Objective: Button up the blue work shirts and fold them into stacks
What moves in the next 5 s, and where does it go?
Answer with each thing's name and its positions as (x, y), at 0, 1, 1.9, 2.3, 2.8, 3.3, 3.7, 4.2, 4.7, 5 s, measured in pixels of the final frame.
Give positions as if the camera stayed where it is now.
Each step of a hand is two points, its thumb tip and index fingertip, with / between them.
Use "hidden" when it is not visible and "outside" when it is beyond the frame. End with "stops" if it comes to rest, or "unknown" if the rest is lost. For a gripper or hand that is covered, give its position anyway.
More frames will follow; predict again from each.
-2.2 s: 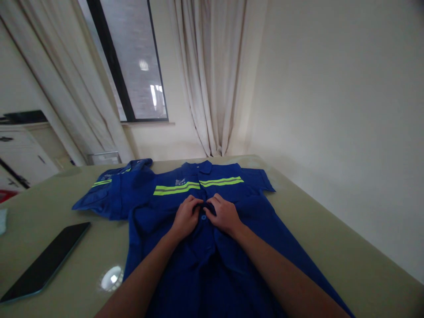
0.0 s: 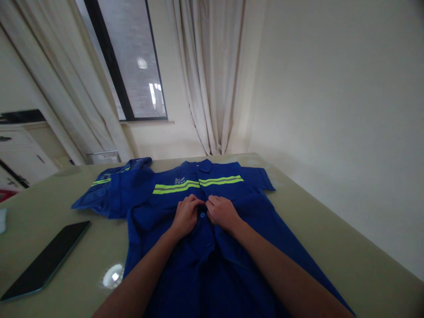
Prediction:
blue short-sleeved work shirt with reflective stripes: (205, 230) (206, 230) (206, 236) (211, 233) (211, 236) (213, 240) stops
left hand: (196, 206)/(206, 204) (196, 208)/(205, 210) (197, 198)/(198, 203) (203, 199)/(206, 195) (201, 197)/(206, 195) (204, 205)/(208, 199) (200, 197)/(200, 202) (202, 192)/(204, 186) (201, 190)/(204, 188) (200, 189)/(203, 188)
right hand: (208, 209)/(207, 208) (214, 199)/(212, 198) (207, 198)/(205, 197) (211, 194)/(211, 193) (210, 194)/(209, 196) (211, 193)/(210, 193) (205, 190)/(203, 188) (209, 189)/(206, 187) (206, 186)/(206, 187) (203, 187)/(204, 186)

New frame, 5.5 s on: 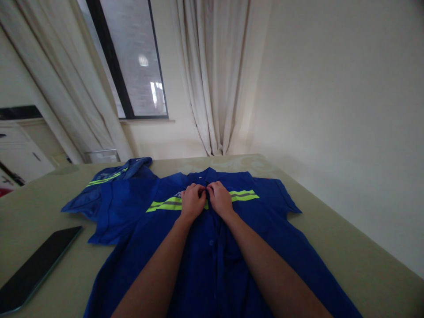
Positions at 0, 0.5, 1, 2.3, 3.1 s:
blue short-sleeved work shirt with reflective stripes: (212, 247) (212, 248) (212, 248) (211, 255) (217, 215)
left hand: (204, 191)/(205, 191) (204, 192)/(208, 191) (204, 192)/(208, 191) (197, 282)/(200, 247) (200, 214)/(208, 206)
right hand: (208, 187)/(207, 189) (210, 191)/(209, 190) (211, 191)/(211, 190) (232, 240)/(225, 224) (227, 202)/(228, 191)

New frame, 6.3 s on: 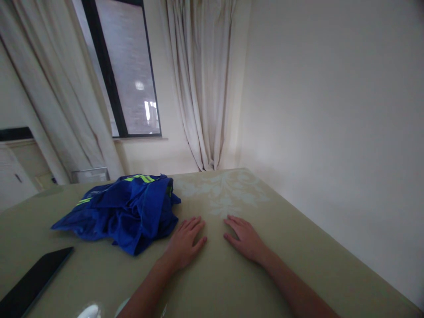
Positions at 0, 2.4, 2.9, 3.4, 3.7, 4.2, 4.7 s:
blue short-sleeved work shirt with reflective stripes: (136, 210) (244, 243) (199, 245) (201, 248) (198, 207) (193, 201) (188, 197)
left hand: (205, 237)/(207, 222) (181, 200)/(174, 179) (163, 203)/(168, 194) (193, 254)/(199, 221) (188, 212)/(189, 197) (181, 205)/(187, 204) (143, 188)/(149, 182)

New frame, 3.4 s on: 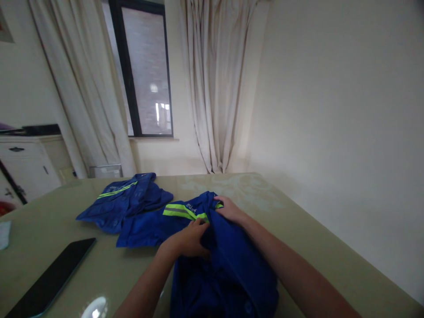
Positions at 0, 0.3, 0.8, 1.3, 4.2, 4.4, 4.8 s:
blue short-sleeved work shirt with reflective stripes: (215, 252) (212, 210) (208, 204) (203, 199) (213, 245) (215, 244) (218, 243)
left hand: (208, 258)/(212, 224) (203, 214)/(204, 199) (196, 206)/(201, 206) (162, 187)/(167, 181) (200, 251)/(202, 236) (211, 272)/(212, 245) (215, 255)/(208, 232)

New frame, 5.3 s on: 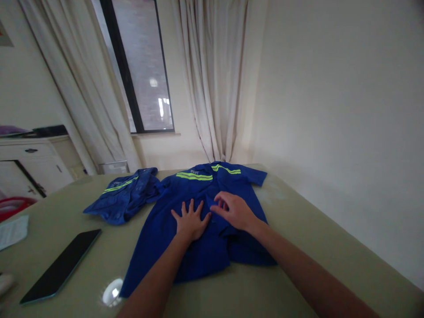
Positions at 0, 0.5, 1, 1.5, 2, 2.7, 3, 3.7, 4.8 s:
left hand: (210, 213)/(202, 202) (219, 260)/(221, 237) (208, 257)/(214, 255) (212, 261)/(216, 261) (205, 253)/(211, 249) (209, 266)/(216, 257) (206, 261)/(218, 254) (208, 254)/(212, 254) (208, 255)/(213, 251)
right hand: (215, 207)/(216, 199) (250, 217)/(241, 206) (230, 236)/(216, 226) (210, 244)/(207, 232) (225, 230)/(227, 238) (215, 244)/(216, 252) (216, 248)/(215, 254) (212, 257)/(212, 257) (214, 249)/(215, 252)

